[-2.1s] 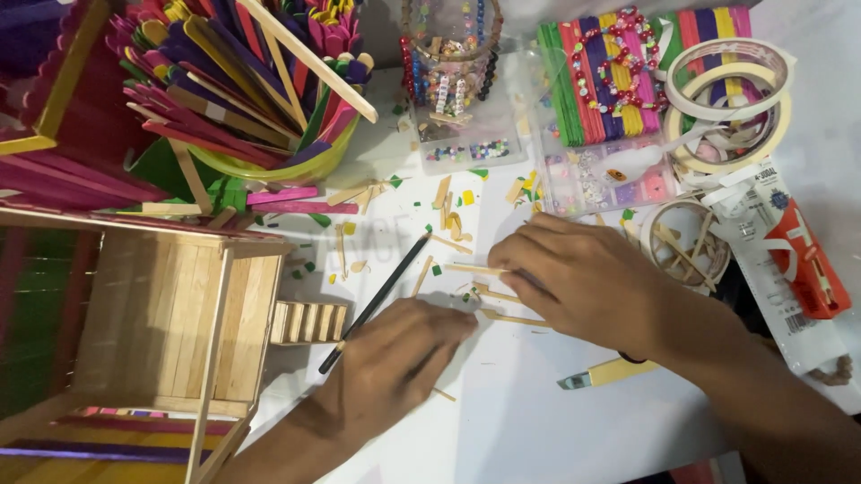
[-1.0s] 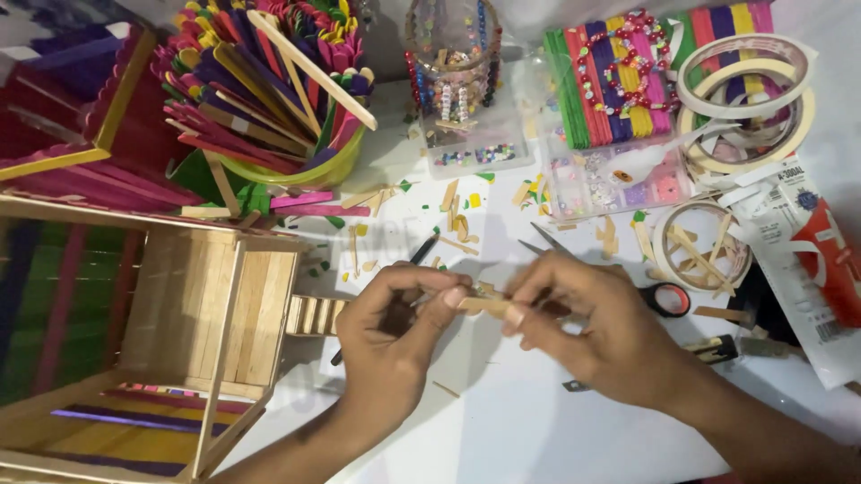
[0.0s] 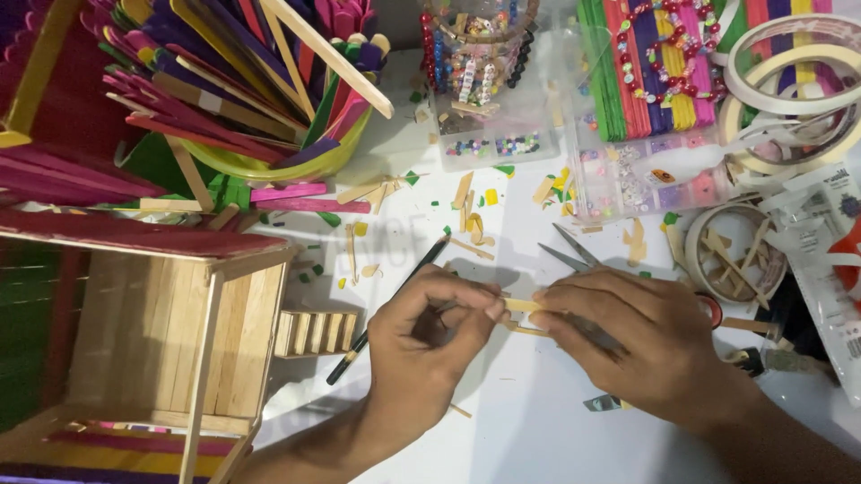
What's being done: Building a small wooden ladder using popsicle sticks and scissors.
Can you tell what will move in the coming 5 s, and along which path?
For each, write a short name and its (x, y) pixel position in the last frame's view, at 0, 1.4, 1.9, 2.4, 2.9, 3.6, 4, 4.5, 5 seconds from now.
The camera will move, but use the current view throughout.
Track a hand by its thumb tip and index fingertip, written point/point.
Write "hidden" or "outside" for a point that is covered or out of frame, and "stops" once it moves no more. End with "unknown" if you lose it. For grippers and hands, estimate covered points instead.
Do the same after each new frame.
long flat popsicle stick piece: (525, 305) hidden (533, 246) stops
short popsicle stick offcut: (463, 191) (465, 210) (518, 296) (519, 298) (516, 304) (518, 301) (517, 299) (520, 307) (514, 303)
left hand: (494, 311)/(489, 308) (514, 329)/(511, 281) (508, 313)/(490, 269) (501, 309)/(496, 267) (510, 320)/(510, 296) (506, 313)/(503, 289) (510, 315)/(510, 292) (518, 324)/(508, 297) (514, 313)/(509, 307)
right hand: (535, 316)/(545, 299) (507, 208)/(496, 206) (541, 309)/(533, 288) (538, 306)/(539, 298) (533, 322)/(536, 303) (542, 318)/(525, 296) (537, 321)/(530, 297) (532, 342)/(531, 309) (531, 334)/(520, 323)

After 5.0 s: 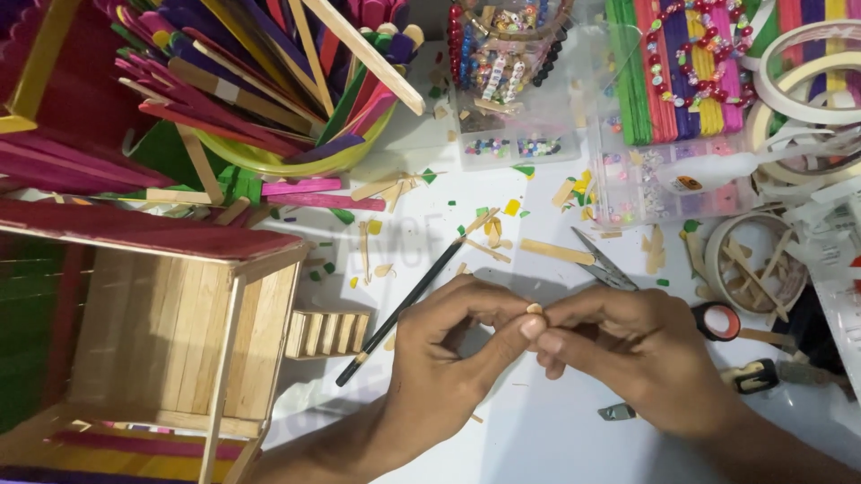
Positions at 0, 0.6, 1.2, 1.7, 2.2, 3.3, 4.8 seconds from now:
short popsicle stick offcut: (535, 309) (523, 313) (527, 319) (528, 319) (535, 327) (551, 318) hidden
left hand: (537, 321)/(532, 314) (526, 315)/(512, 311) (529, 323)/(522, 321) (532, 326)/(525, 323) (540, 337)/(532, 334) (538, 328)/(540, 321) (524, 382)/(509, 377)
right hand: (550, 342)/(537, 329) (558, 331)/(535, 317) (547, 337)/(549, 321) (547, 340)/(552, 321) (551, 343)/(557, 325) (559, 342)/(565, 327) (425, 190)/(362, 171)

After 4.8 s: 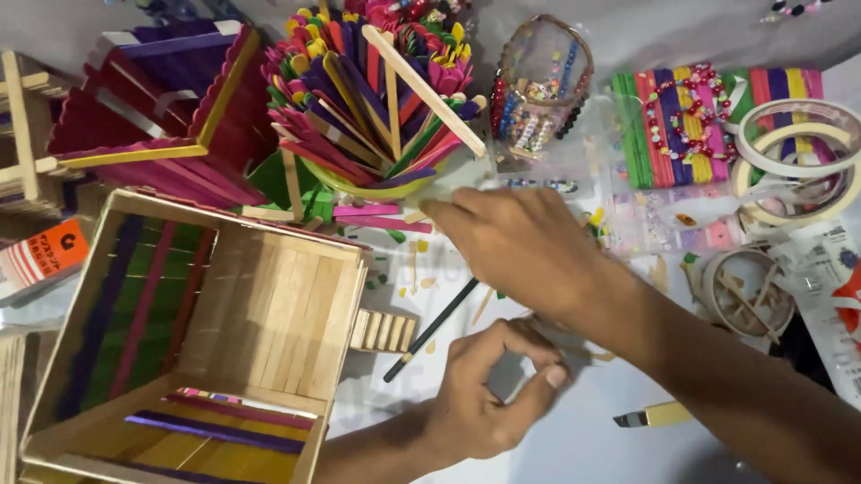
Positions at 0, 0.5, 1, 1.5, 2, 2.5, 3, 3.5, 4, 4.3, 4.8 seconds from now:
round-tipped popsicle stick piece: (417, 216) (447, 230) (568, 311) (564, 315) (562, 308) (569, 321) (557, 326) (567, 340) (572, 332) (578, 331) (576, 320)
left hand: (556, 365)/(543, 363) (539, 334)/(530, 335) (542, 307)/(544, 296) (552, 316)/(551, 312) (555, 321)/(555, 310) (561, 329)/(558, 313) (558, 326)/(550, 321) (567, 342)/(567, 334) (569, 334)/(570, 324) (576, 346)/(554, 319) (567, 327)/(572, 316)
right hand: (470, 216)/(422, 199) (455, 235)/(457, 222) (572, 322)/(585, 303) (565, 349)/(576, 310) (556, 321)/(571, 315) (579, 342)/(580, 338) (571, 348)/(564, 344) (577, 356)/(571, 321) (575, 346)/(572, 305) (576, 352)/(576, 331) (585, 326)/(577, 324)

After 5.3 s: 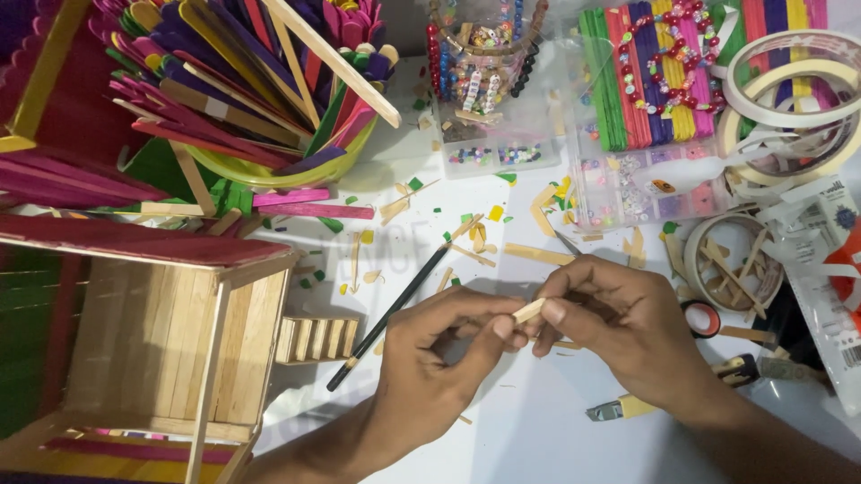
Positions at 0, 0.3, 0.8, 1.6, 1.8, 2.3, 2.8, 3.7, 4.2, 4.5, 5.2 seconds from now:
black and red scissors: (589, 265) (589, 265) (589, 265) (715, 349) (728, 356) (585, 392) (583, 394) (586, 390) (585, 383) (585, 383) (636, 303)
small wooden ladder rung piece: (529, 316) (527, 315) (522, 313) (528, 325) (528, 328) (545, 366) (550, 360) (554, 355) (554, 351) (552, 347) (551, 345)
round-tipped popsicle stick piece: (530, 309) (528, 309) (510, 314) (513, 326) (513, 330) (527, 368) (534, 362) (538, 359) (537, 355) (537, 351) (547, 347)
left hand: (511, 323)/(524, 306) (509, 319)/(518, 303) (512, 323)/(517, 307) (515, 333)/(516, 321) (516, 338)/(516, 324) (531, 374)/(531, 365) (534, 369)/(534, 357) (537, 367)/(540, 351) stops
right hand: (548, 310)/(542, 311) (546, 308)/(544, 317) (726, 330)/(718, 262) (759, 413)/(731, 334) (769, 448)/(739, 329) outside/(577, 392) outside/(561, 415) outside/(562, 414) outside/(563, 402) outside/(568, 397) (565, 356)/(593, 329)

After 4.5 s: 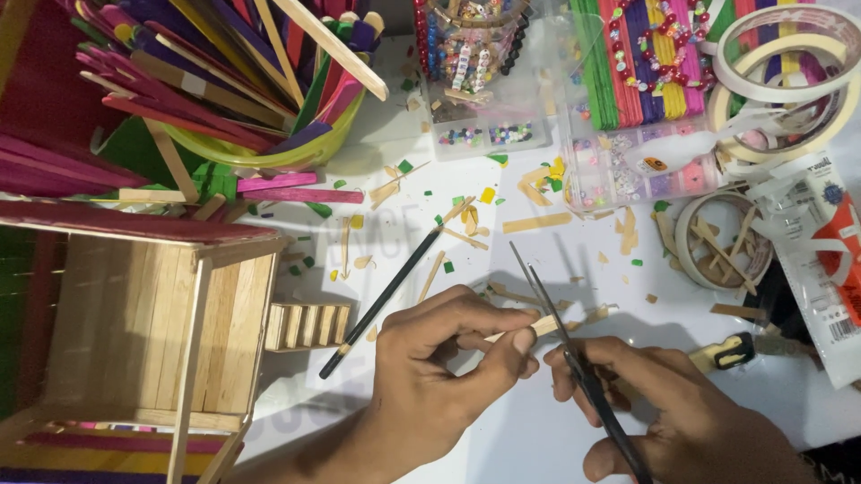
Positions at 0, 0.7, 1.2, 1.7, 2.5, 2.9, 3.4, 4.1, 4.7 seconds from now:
black and red scissors: (579, 363) (625, 276) (606, 261) (593, 288) (580, 275) (584, 297) (546, 334) (537, 333) (535, 330)
small wooden ladder rung piece: (545, 325) (544, 324) (513, 305) (517, 318) (525, 334) (513, 317) (495, 290) (510, 298) (510, 294)
round-tipped popsicle stick piece: (530, 329) (540, 327) (515, 308) (513, 316) (522, 332) (546, 337) (504, 288) (521, 297) (519, 292)
left hand: (529, 339)/(532, 322) (532, 340)/(532, 325) (518, 320)/(506, 302) (511, 320)/(505, 308) (541, 346)/(513, 313) (541, 346)/(545, 336) (481, 299)/(470, 287) (498, 310)/(485, 298) (497, 307)/(485, 293)
right hand: (606, 472)/(561, 380) (558, 336)/(586, 308) (537, 314)/(570, 279) (529, 334)/(556, 304) (544, 351)/(564, 316) (560, 349)/(568, 313) (531, 461)/(541, 350) (538, 474)/(527, 377) (534, 469)/(495, 346)

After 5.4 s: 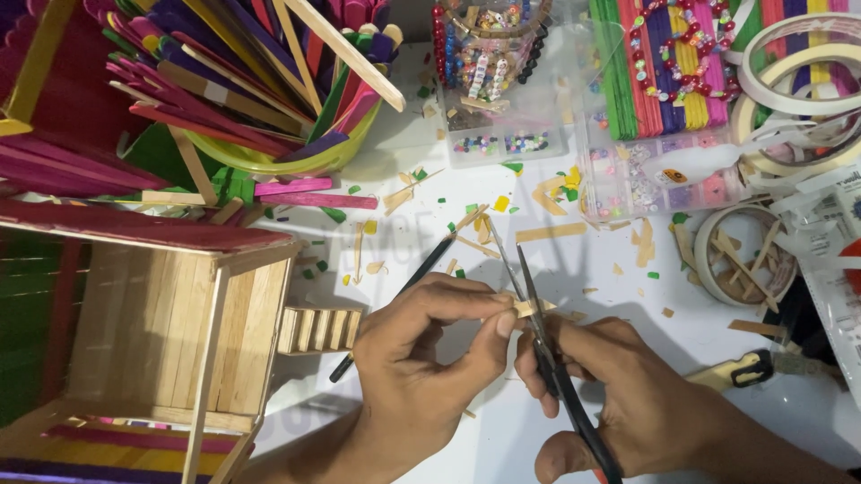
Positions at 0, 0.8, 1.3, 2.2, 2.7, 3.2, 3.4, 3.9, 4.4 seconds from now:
black and red scissors: (545, 344) (591, 329) (649, 292) (563, 341) (515, 402) (572, 332) (566, 347) (552, 353) (555, 352)
small wooden ladder rung piece: (522, 309) (521, 311) (538, 335) (502, 289) (483, 347) (483, 347) (483, 347) hidden hidden
round-tipped popsicle stick piece: (531, 308) (521, 311) (540, 335) (502, 289) (463, 272) (477, 286) (487, 287) (504, 301) (506, 297)
left hand: (512, 322)/(501, 308) (507, 322)/(496, 309) (543, 347)/(541, 319) (500, 306)/(483, 298) (465, 286)/(473, 268) (470, 290)/(475, 274) (478, 294)/(480, 276) (500, 313)/(484, 299) (504, 315)/(489, 289)
right hand: (534, 482)/(501, 344) (541, 439)/(567, 374) (562, 343)/(584, 321) (543, 398)/(534, 345) (492, 464)/(516, 391) (536, 425)/(565, 358) (527, 449)/(562, 374) (526, 473)/(551, 402) (520, 459)/(561, 391)

